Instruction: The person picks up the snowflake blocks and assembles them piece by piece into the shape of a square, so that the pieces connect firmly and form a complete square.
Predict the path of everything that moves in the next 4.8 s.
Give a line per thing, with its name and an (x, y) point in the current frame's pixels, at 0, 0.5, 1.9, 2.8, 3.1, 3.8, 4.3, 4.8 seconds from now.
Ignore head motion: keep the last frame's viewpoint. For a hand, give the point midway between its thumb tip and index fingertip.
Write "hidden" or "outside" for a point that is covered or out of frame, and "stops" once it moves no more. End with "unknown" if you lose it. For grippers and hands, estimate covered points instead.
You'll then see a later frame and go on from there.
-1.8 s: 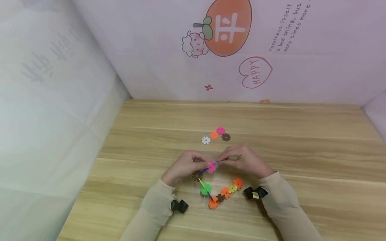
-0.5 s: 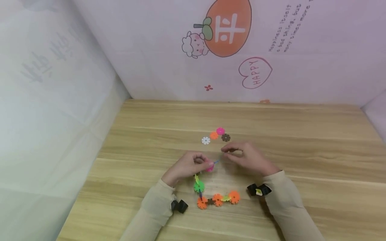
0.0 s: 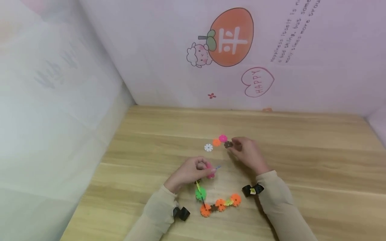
brown snowflake block: (228, 144) (228, 144) (226, 159) (218, 164) (217, 166) (216, 166) (212, 169) (206, 167)
right hand: (234, 145) (230, 144) (231, 158) (222, 164) (221, 166) (220, 165) (220, 160) (214, 151)

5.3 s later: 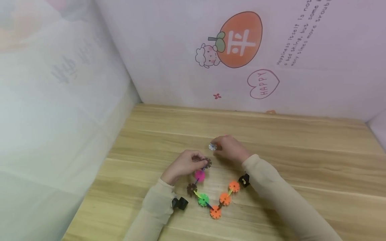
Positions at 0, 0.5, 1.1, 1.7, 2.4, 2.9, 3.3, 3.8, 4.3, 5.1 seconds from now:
multicolored snowflake block assembly: (210, 195) (215, 193) (221, 190) (224, 191) (225, 191) (228, 192) stops
white snowflake block: (212, 147) (218, 152) (225, 157) (223, 163) (217, 166) (217, 167) (219, 167) (220, 167) (219, 168) (218, 169)
left hand: (210, 164) (206, 164) (210, 165) (215, 166) (216, 167) (216, 168) (221, 166) (224, 167) (225, 170) (223, 170)
right hand: (216, 149) (221, 152) (228, 160) (225, 166) (223, 169) (222, 170) (223, 169) (225, 167) (234, 149) (224, 142)

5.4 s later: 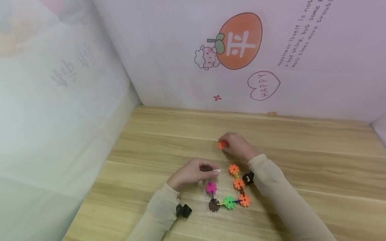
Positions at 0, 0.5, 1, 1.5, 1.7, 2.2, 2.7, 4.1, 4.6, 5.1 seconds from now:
white snowflake block: (217, 171) (216, 169) (217, 169) (217, 169) (217, 170) (217, 170) (214, 176) (210, 178) stops
orange snowflake block: (222, 145) (227, 152) (230, 162) (226, 166) (225, 168) (223, 168) (221, 171) (216, 172) stops
pink snowflake block: (228, 139) (228, 139) (228, 139) (228, 139) (228, 139) (228, 139) (228, 139) (226, 139) (230, 146) (232, 152)
right hand: (224, 145) (230, 153) (233, 162) (229, 166) (227, 167) (226, 168) (223, 170) (229, 140) (232, 146) (234, 154)

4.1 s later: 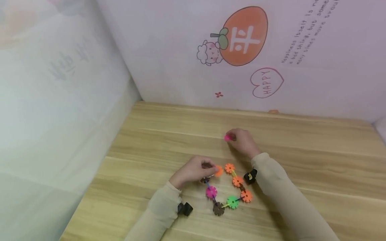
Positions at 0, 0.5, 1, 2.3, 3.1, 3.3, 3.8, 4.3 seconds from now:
pink snowflake block: (228, 137) (232, 144) (234, 151) (225, 168) (224, 169) (224, 169) (223, 168) (220, 167)
right hand: (231, 138) (233, 144) (236, 152) (229, 170) (227, 171) (227, 171) (227, 171) (233, 162)

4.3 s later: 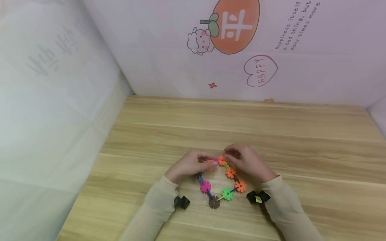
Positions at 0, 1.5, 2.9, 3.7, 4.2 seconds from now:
pink snowflake block: (214, 160) (216, 161) (220, 165) (219, 164) (218, 163)

